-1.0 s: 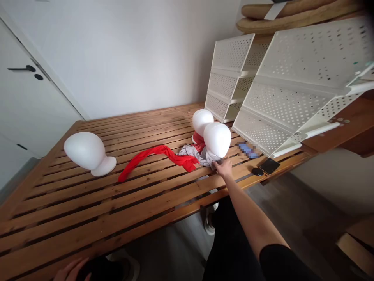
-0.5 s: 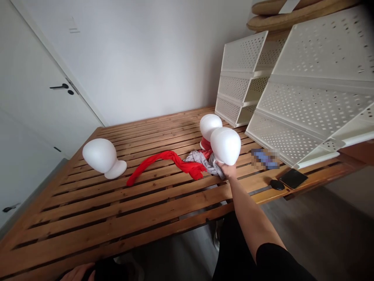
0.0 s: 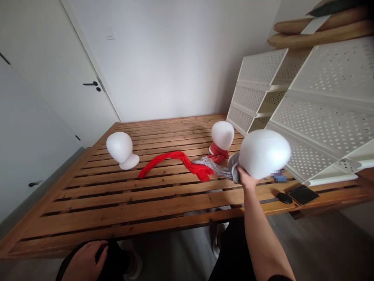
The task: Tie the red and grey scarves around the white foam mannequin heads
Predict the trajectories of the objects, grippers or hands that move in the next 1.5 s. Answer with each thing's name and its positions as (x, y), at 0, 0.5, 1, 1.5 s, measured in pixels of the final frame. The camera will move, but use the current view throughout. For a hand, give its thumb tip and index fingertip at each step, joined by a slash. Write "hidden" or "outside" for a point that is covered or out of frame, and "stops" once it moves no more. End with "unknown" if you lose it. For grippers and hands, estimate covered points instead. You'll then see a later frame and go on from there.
white foam mannequin head: (261, 155) (297, 175) (181, 190) (176, 189)
grey scarf: (227, 167) (222, 212) (172, 221) (174, 233)
left hand: (106, 247)/(111, 246) (110, 249)/(112, 248) (163, 223)/(165, 214) (165, 214)/(167, 216)
right hand: (237, 164)/(248, 161) (228, 200)/(229, 197) (171, 208)/(179, 197) (174, 217)/(184, 202)

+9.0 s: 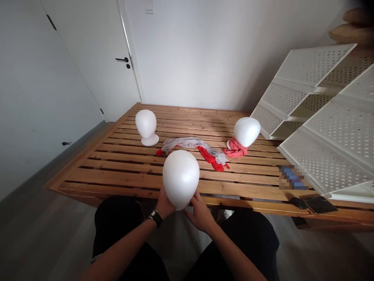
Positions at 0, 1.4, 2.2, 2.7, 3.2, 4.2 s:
white foam mannequin head: (181, 179) (136, 141) stops
white foam mannequin head: (246, 133) (246, 133) (251, 132) (208, 154) (179, 167) (186, 161)
coral red scarf: (236, 149) (236, 149) (247, 152) (200, 186) (185, 195) (182, 186)
right hand: (186, 211)/(184, 194) (226, 163)/(226, 163) (257, 150)/(259, 150) (213, 181)/(214, 182) unknown

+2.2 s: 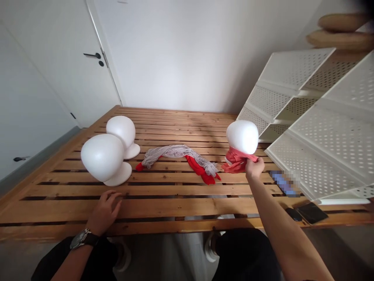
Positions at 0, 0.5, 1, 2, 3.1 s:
white foam mannequin head: (242, 139) (196, 175) (161, 191) (171, 182) (174, 181)
coral red scarf: (238, 161) (188, 218) (170, 229) (167, 216) (167, 227)
left hand: (121, 200)/(122, 193) (168, 221)/(164, 197) (166, 222)/(161, 204) (175, 218)/(173, 214) (171, 209)/(175, 213)
right hand: (249, 159)/(251, 158) (204, 209)/(205, 208) unknown

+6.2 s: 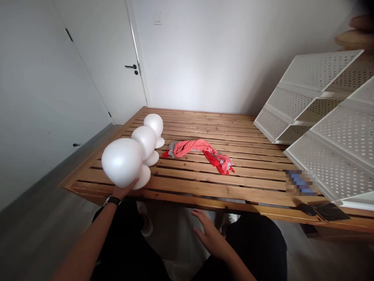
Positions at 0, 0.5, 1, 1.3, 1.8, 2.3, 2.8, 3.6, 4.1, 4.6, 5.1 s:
left hand: (138, 180)/(128, 174) (138, 184)/(132, 179) (139, 193)/(130, 185) (151, 205)/(151, 195) (159, 215)/(163, 197) (161, 217)/(164, 196) (161, 217)/(164, 196) (163, 215)/(165, 193) stops
right hand: (196, 229)/(190, 213) (194, 232)/(187, 219) (195, 233)/(189, 219) (199, 233)/(193, 219) (209, 228)/(205, 209) (210, 225)/(209, 202) (213, 227)/(210, 203) (209, 224)/(208, 198) (210, 215)/(210, 194) stops

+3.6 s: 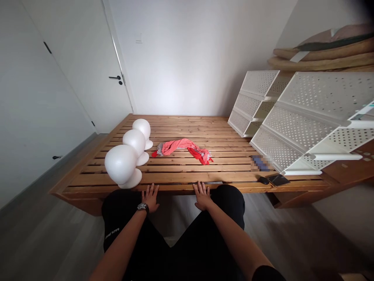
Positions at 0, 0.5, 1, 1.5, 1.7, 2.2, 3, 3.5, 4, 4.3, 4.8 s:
right hand: (197, 205)/(194, 185) (196, 197)/(195, 181) stops

